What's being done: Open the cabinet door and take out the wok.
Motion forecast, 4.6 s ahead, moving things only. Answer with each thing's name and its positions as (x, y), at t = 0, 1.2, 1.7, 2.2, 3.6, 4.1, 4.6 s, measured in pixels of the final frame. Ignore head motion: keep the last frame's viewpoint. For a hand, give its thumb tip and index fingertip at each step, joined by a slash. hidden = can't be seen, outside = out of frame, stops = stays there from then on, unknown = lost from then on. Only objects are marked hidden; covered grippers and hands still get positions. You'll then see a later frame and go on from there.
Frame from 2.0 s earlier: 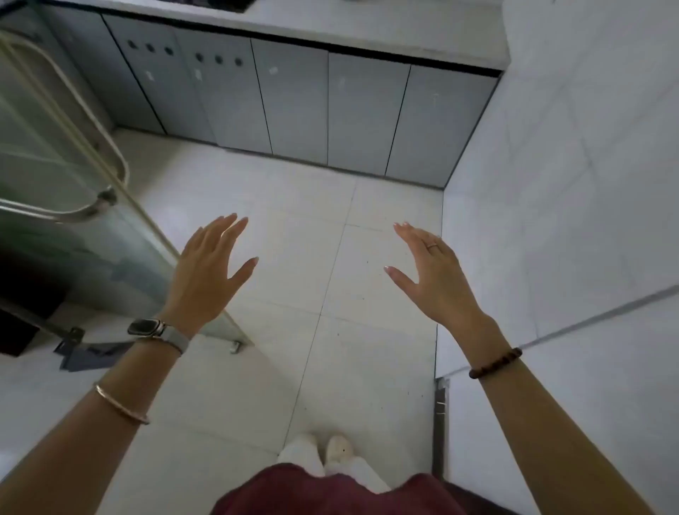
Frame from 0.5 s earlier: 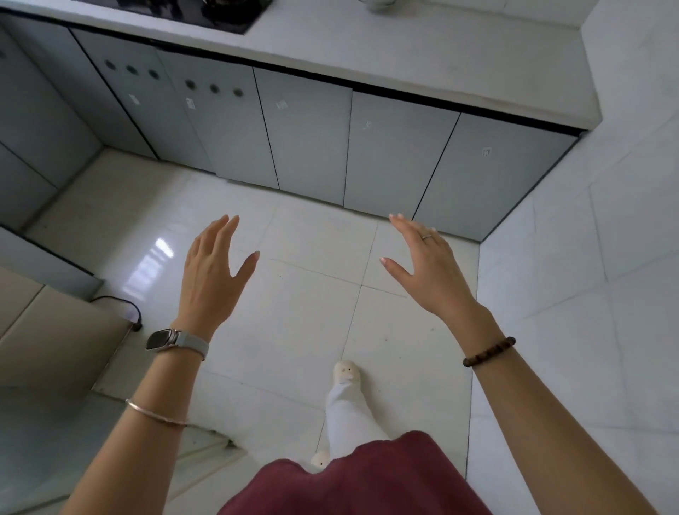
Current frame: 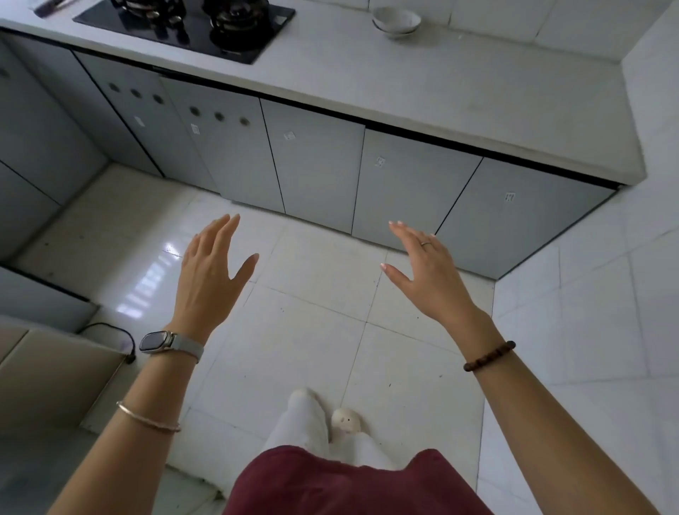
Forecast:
grey cabinet door with black trim: (408, 191) (408, 191) (408, 191) (408, 191) (416, 215) (442, 239) (451, 247)
left hand: (253, 255)/(234, 218) (308, 97)/(302, 73) (334, 79)/(332, 58) (348, 81)/(352, 65) (360, 129)/(364, 113) (403, 169)/(405, 152) (425, 180)/(425, 166)
right hand: (386, 261)/(395, 221) (387, 126)/(399, 105) (393, 112)/(405, 108) (401, 134)/(390, 134) (408, 173)/(391, 172) (472, 218)/(452, 219) (512, 225)/(481, 228)

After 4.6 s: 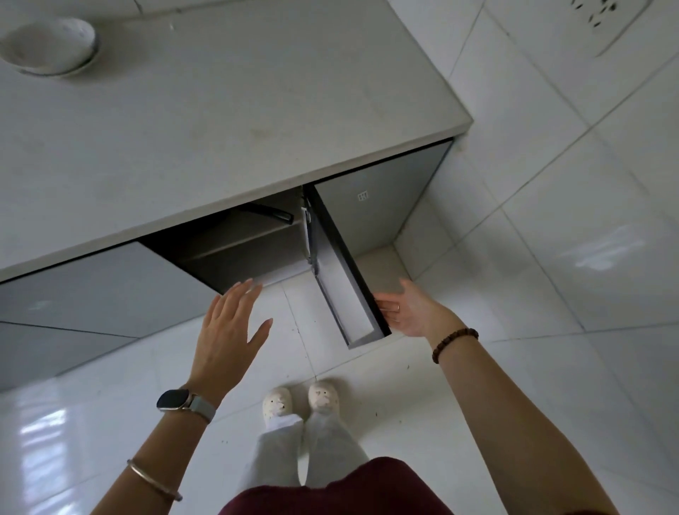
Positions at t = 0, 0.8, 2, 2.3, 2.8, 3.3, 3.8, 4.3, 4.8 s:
grey cabinet door with black trim: (342, 274) (351, 263) stops
grey cabinet door with black trim: (106, 295) (106, 295) (96, 295) (87, 308) (64, 348) (18, 388) outside outside (9, 398)
left hand: (270, 322)/(256, 290) (121, 310)/(131, 302) (73, 261)/(105, 250) (62, 306)/(97, 288) outside/(58, 369) outside outside outside outside
right hand: (399, 280)/(370, 301) (234, 247)/(234, 231) (163, 229)/(164, 198) (169, 249)/(165, 214) (93, 328)/(75, 293) outside outside outside outside

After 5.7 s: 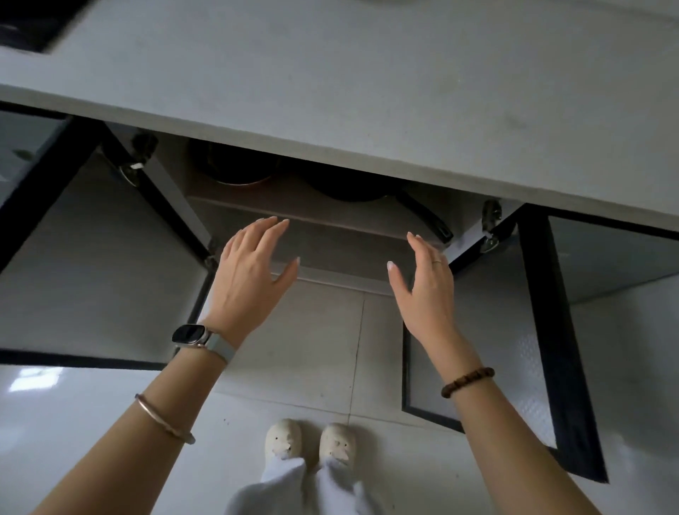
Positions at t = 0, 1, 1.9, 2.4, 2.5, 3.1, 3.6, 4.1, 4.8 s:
black wok with long handle: (348, 183) (348, 183) (354, 176) (348, 190) (348, 194) (340, 249) (242, 277) outside outside
left hand: (294, 258)/(280, 221) (340, 235)/(336, 217) (381, 213)/(382, 222) (378, 228)/(376, 240) (378, 235)/(376, 247) (382, 294)/(385, 308) (362, 317)/(364, 328) (256, 246)/(257, 246) (313, 5)/outside
right hand: (391, 262)/(409, 233) (409, 228)/(431, 211) (365, 229)/(370, 232) (366, 247)/(373, 248) (365, 255)/(372, 257) (372, 319)/(388, 319) (349, 348)/(369, 347) (221, 291)/(275, 309) (240, 46)/outside

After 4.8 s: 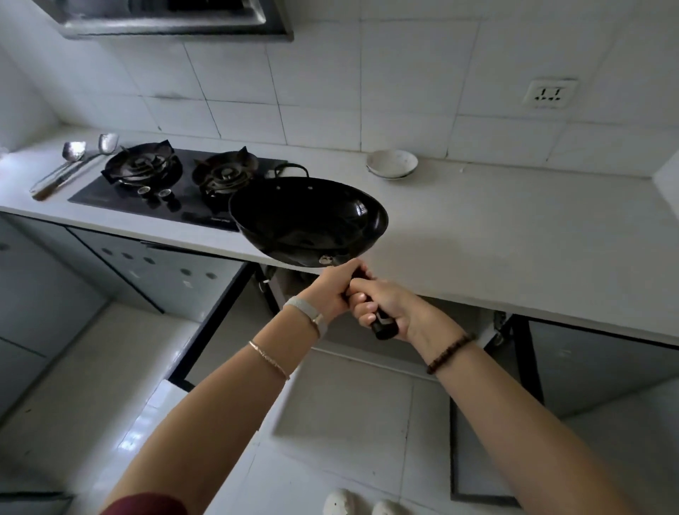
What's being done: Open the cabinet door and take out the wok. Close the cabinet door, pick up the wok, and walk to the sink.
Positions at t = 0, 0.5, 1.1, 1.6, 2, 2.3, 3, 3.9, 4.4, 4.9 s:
black wok with long handle: (308, 220) (416, 205) (441, 210) stops
grey cabinet door with black trim: (496, 414) (496, 414) (496, 414) (496, 414) (496, 414) (496, 414) (503, 420) (469, 399) (437, 361) (435, 350)
left hand: (365, 270)/(363, 271) (447, 266)/(446, 273) (458, 271)/(455, 274) (455, 271)/(451, 279) (442, 278)/(442, 281) (439, 283)/(434, 282) (376, 365)/(378, 344) (371, 350)/(373, 329) (321, 315)/(320, 299) (321, 307)/(323, 293)
right hand: (347, 291)/(354, 288) (424, 285)/(428, 284) (432, 285)/(434, 285) (425, 286)/(424, 288) (418, 292)/(421, 288) (423, 293)/(427, 293) (557, 428)/(556, 442) (504, 408)/(486, 419) (434, 347)/(416, 347) (418, 327)/(404, 315)

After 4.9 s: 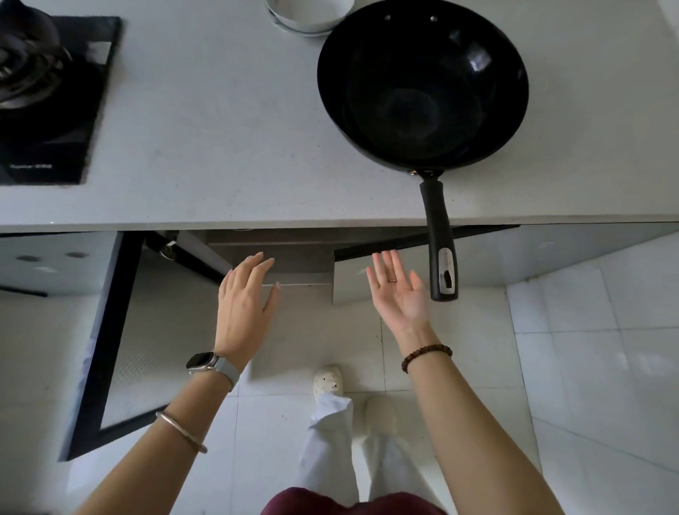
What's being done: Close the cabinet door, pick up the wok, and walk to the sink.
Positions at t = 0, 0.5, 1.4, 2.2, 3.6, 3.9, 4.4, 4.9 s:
grey cabinet door with black trim: (154, 329) (154, 329) (154, 329) (161, 327) (219, 301) (259, 272) (251, 257) (252, 257)
left hand: (273, 285)/(269, 261) (256, 274)/(251, 250) (151, 377)/(141, 353) (52, 383)/(75, 373) (203, 340)/(210, 336) (253, 279)/(259, 273) (261, 234)/(266, 233) (268, 233)/(279, 231)
right hand: (409, 272)/(386, 257) (406, 240)/(382, 231) (383, 332)/(356, 321) (244, 289)/(240, 280) (306, 323)/(313, 279) (336, 295)/(340, 251) (345, 247)/(356, 205) (349, 233)/(365, 190)

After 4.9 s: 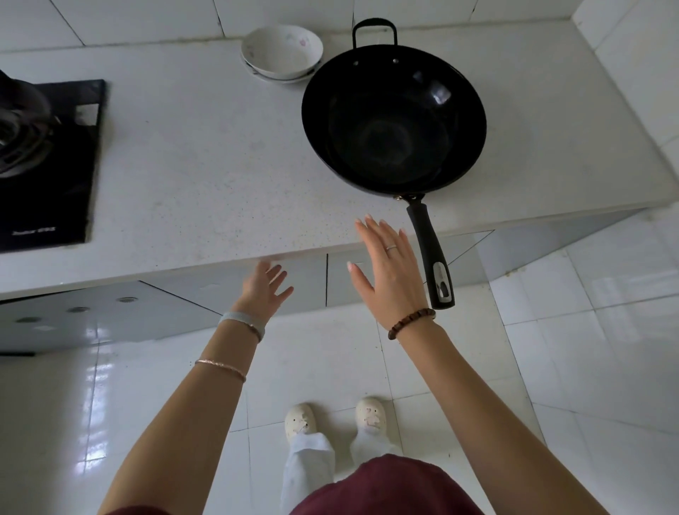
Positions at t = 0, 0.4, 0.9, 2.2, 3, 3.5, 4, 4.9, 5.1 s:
black wok with long handle: (394, 120) (394, 120) (394, 120) (362, 114) (41, 192) outside outside outside hidden
left hand: (273, 266)/(282, 263) (274, 259)/(261, 224) (377, 236)/(364, 220) (452, 212)/(453, 218) (194, 298)/(191, 323) outside outside outside outside
right hand: (352, 260)/(361, 221) (369, 249)/(391, 209) (418, 255)/(448, 219) (431, 242)/(429, 244) (185, 355)/(191, 350) outside outside outside outside

